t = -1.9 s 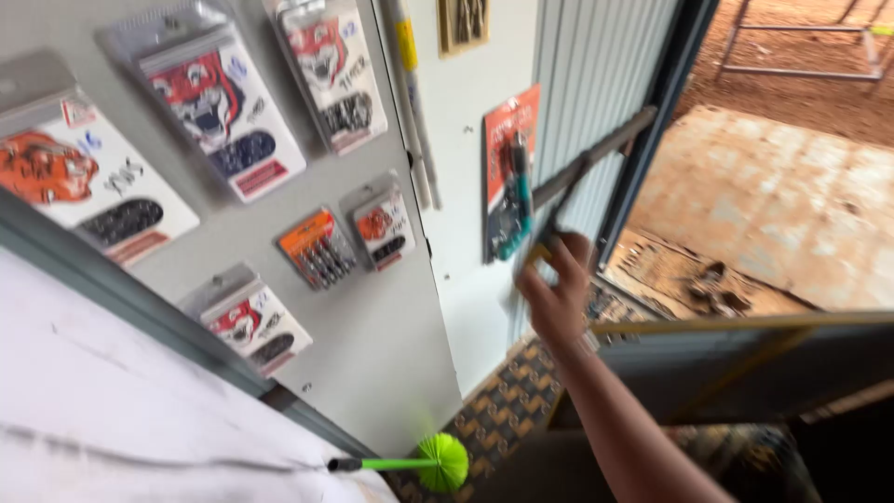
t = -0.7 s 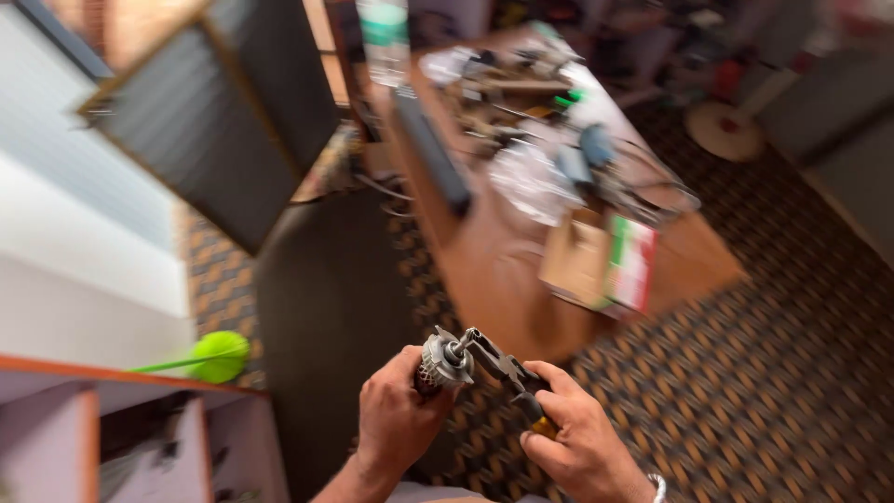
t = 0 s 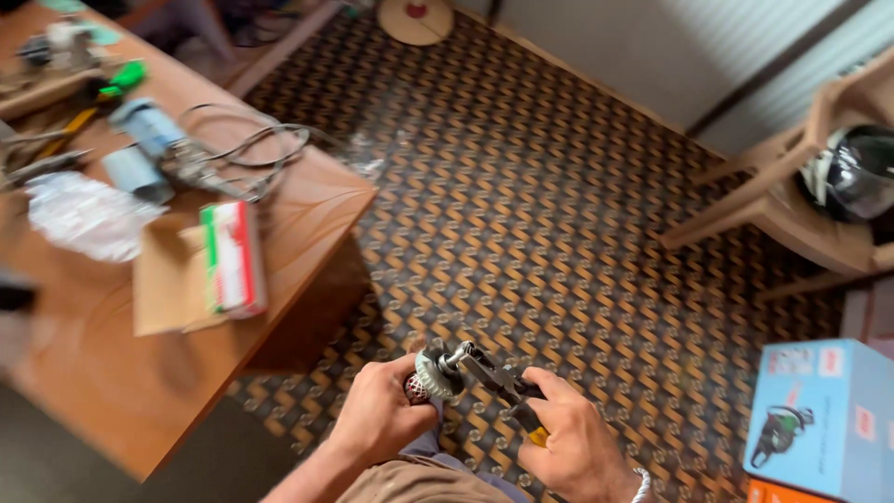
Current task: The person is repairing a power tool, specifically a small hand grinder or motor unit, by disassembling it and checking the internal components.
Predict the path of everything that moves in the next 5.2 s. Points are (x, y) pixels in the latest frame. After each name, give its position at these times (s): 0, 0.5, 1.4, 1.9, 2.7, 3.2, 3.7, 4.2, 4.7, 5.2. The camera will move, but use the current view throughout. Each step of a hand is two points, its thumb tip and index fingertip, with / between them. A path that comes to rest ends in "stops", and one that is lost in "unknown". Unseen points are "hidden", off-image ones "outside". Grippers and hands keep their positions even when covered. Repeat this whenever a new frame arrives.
yellow and black pliers: (508, 391) (583, 259) (453, 32) (332, 1) outside outside outside outside outside outside
motor armature with fan and bearing plate: (433, 374) (518, 242) (409, 31) (349, 64) outside outside (191, 2) outside outside outside
small metal pinion gear: (465, 349) hidden hidden hidden hidden hidden hidden hidden outside hidden
left hand: (431, 405)/(439, 380) (512, 266)/(515, 267) (414, 44)/(399, 31) (345, 69)/(338, 68) outside outside (196, 3)/(185, 12) outside outside outside
right hand: (529, 442)/(519, 410) (593, 296)/(582, 276) (480, 44)/(461, 37) unknown

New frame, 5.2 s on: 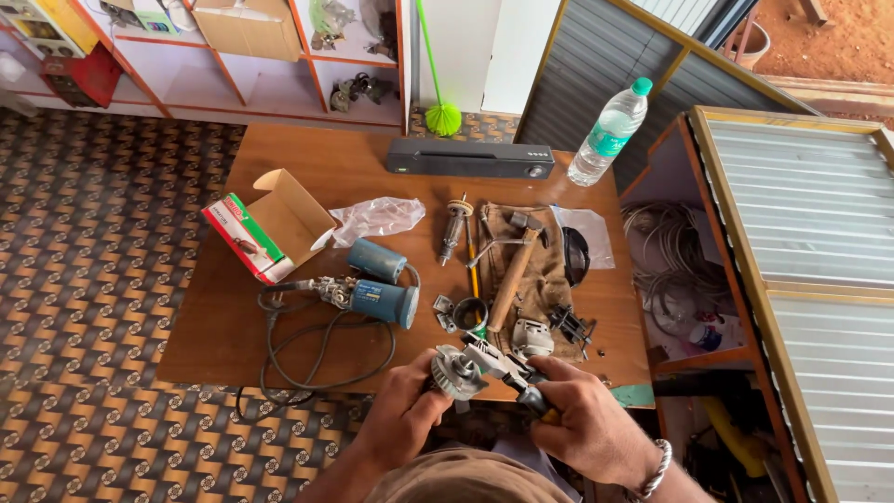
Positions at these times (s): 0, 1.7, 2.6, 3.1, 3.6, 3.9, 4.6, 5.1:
yellow and black pliers: (520, 379) hidden (476, 327) (481, 332) (504, 341) (489, 351) (505, 339) (500, 353)
motor armature with fan and bearing plate: (453, 374) hidden (416, 335) (413, 333) (427, 338) (420, 351) (430, 333) (431, 354)
right hand: (539, 430)/(551, 422) (493, 334)/(487, 322) (486, 356)/(489, 336) (498, 358)/(507, 342) (523, 374)/(532, 350) (514, 384)/(511, 351) (524, 390)/(524, 360) (522, 389)/(524, 362)

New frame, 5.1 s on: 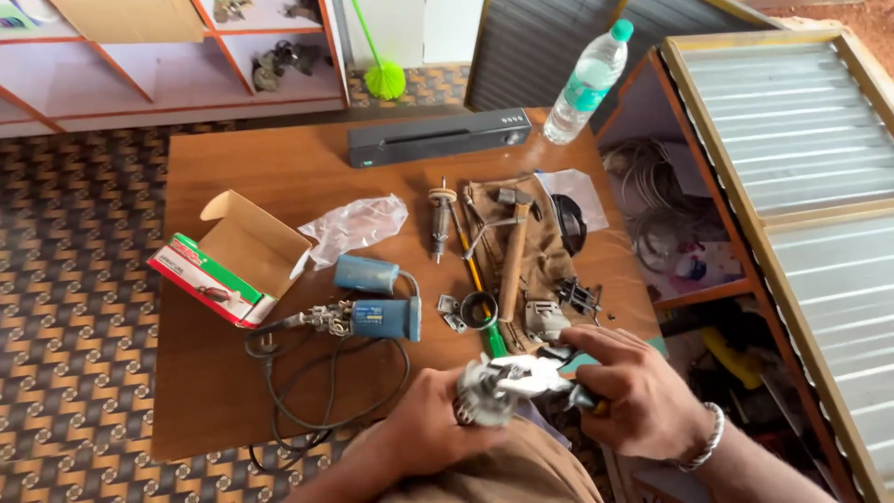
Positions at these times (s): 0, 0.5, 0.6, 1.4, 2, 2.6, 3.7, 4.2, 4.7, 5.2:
yellow and black pliers: (553, 380) (531, 365) (535, 359) (523, 362) (518, 397) (513, 383) stops
motor armature with fan and bearing plate: (479, 394) (462, 356) (463, 355) (465, 378) (442, 390) (442, 371) (454, 357) (458, 363) (453, 358) (448, 356)
left hand: (491, 435)/(493, 398) (469, 364)/(457, 331) (469, 354)/(451, 328) (467, 437)/(470, 426) (460, 440)/(467, 413) (475, 411)/(470, 378) (461, 368)/(443, 341) (462, 374)/(442, 355) (453, 368)/(435, 348) (449, 369)/(429, 349)
right hand: (587, 415)/(583, 386) (557, 400)/(566, 387) (558, 397)/(561, 376) (549, 410)/(537, 380) (540, 435)/(538, 400) (526, 426)/(532, 392) (528, 419)/(540, 393) (523, 422)/(535, 398) (523, 429)/(533, 401) (525, 430)/(533, 403)

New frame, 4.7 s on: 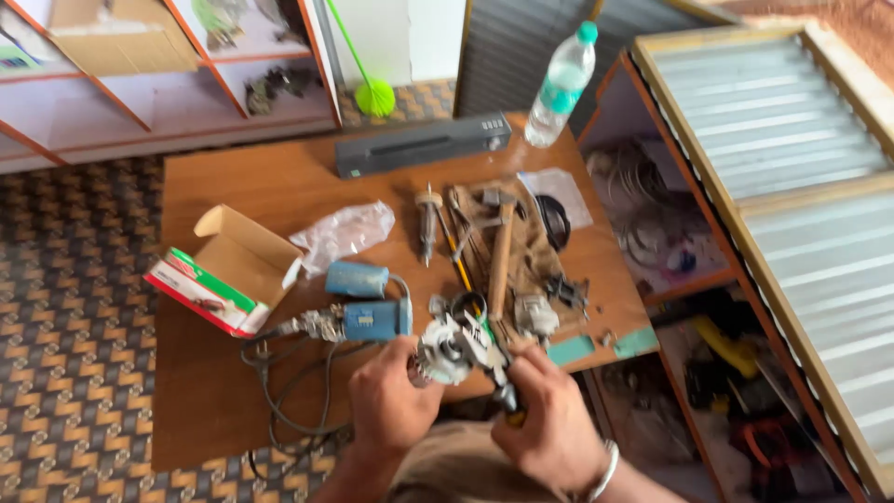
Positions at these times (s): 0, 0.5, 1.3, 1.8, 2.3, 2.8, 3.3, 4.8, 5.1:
yellow and black pliers: (497, 370) (495, 373) (509, 353) (453, 374) (453, 371) (462, 367) (515, 232) (518, 221) (518, 221)
motor armature with fan and bearing plate: (437, 355) (432, 353) (410, 355) (331, 384) (330, 372) (345, 374) (367, 374) (462, 360) (464, 348)
left hand: (438, 364)/(420, 346) (434, 366)/(413, 347) (435, 390)/(425, 394) (354, 408)/(352, 418) (350, 398)/(347, 408) (364, 401)/(361, 409) (391, 396)/(386, 407) (463, 393)/(474, 415) (469, 390)/(463, 385)
right hand: (507, 418)/(516, 390) (509, 419)/(516, 392) (528, 373)/(520, 377) (458, 382)/(452, 387) (461, 378)/(452, 391) (469, 389)/(465, 394) (503, 248)/(518, 251) (469, 319)/(479, 303) (509, 274)/(495, 283)

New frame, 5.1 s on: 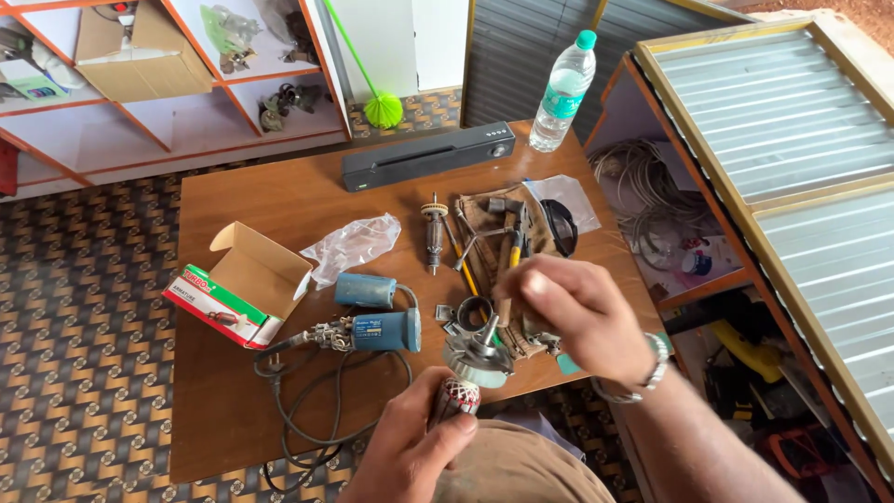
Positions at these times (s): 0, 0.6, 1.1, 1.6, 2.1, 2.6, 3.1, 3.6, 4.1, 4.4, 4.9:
motor armature with fan and bearing plate: (471, 374) (476, 396) (459, 391) (392, 386) (372, 384) (371, 393) (367, 399) (366, 413) (408, 422) (417, 427) (429, 431)
small metal pinion gear: hidden hidden hidden (530, 340) (501, 360) (492, 365) (482, 370) (464, 379) (451, 385) (449, 399) (459, 398)
left hand: (475, 420)/(469, 413) (468, 435)/(451, 380) (443, 407)/(424, 368) (408, 415)/(387, 379) (387, 418)/(362, 382) (390, 425)/(365, 387) (385, 434)/(361, 397) (383, 450)/(362, 411) (413, 459)/(391, 417) (420, 465)/(396, 423) (431, 476)/(413, 464)
right hand: (516, 301)/(503, 308) (503, 363)/(535, 364) (505, 353)/(511, 354) (553, 332)/(522, 324) (545, 358)/(498, 343) (520, 345)/(471, 338) (514, 355)/(464, 344) (505, 461)/(511, 450) (462, 394)/(458, 380) (466, 408)/(451, 400) (471, 404)/(462, 389)

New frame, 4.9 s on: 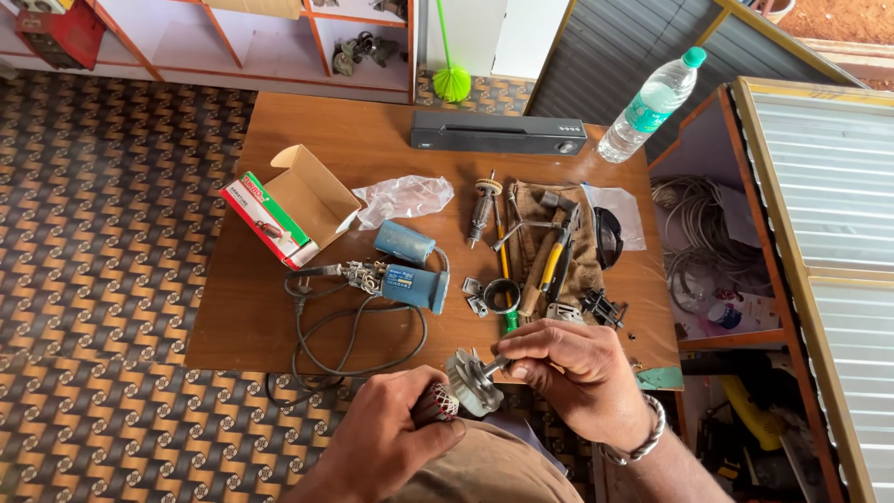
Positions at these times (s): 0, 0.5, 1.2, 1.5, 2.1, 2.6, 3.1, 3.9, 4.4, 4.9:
yellow and black pliers: (562, 246) (562, 246) (562, 246) (562, 246) (562, 246) (562, 246) (562, 246) (562, 246) (559, 256) (623, 239)
motor armature with fan and bearing plate: (462, 388) (455, 394) (467, 392) (470, 399) (466, 404) (464, 411) (459, 419) (436, 429) (424, 413) (444, 341)
small metal pinion gear: (501, 363) (498, 380) (514, 371) (519, 383) (515, 390) (516, 408) (499, 442) (441, 424) (421, 395) (446, 312)
left hand: (458, 429)/(440, 415) (442, 426)/(426, 410) (462, 423)/(460, 393) (457, 426)/(458, 396) (454, 436)/(452, 411) (459, 433)/(461, 407) (481, 432)/(472, 401) (420, 426)/(440, 399) (409, 399)/(444, 403) (430, 322)/(460, 344)
right hand: (511, 372)/(507, 355) (506, 385)/(503, 372) (504, 395)/(502, 356) (505, 403)/(506, 374) (499, 411)/(501, 381) (505, 437)/(497, 389) (490, 467)/(491, 417) (508, 337)/(510, 305) (542, 272)/(574, 261) (604, 266)/(596, 246)

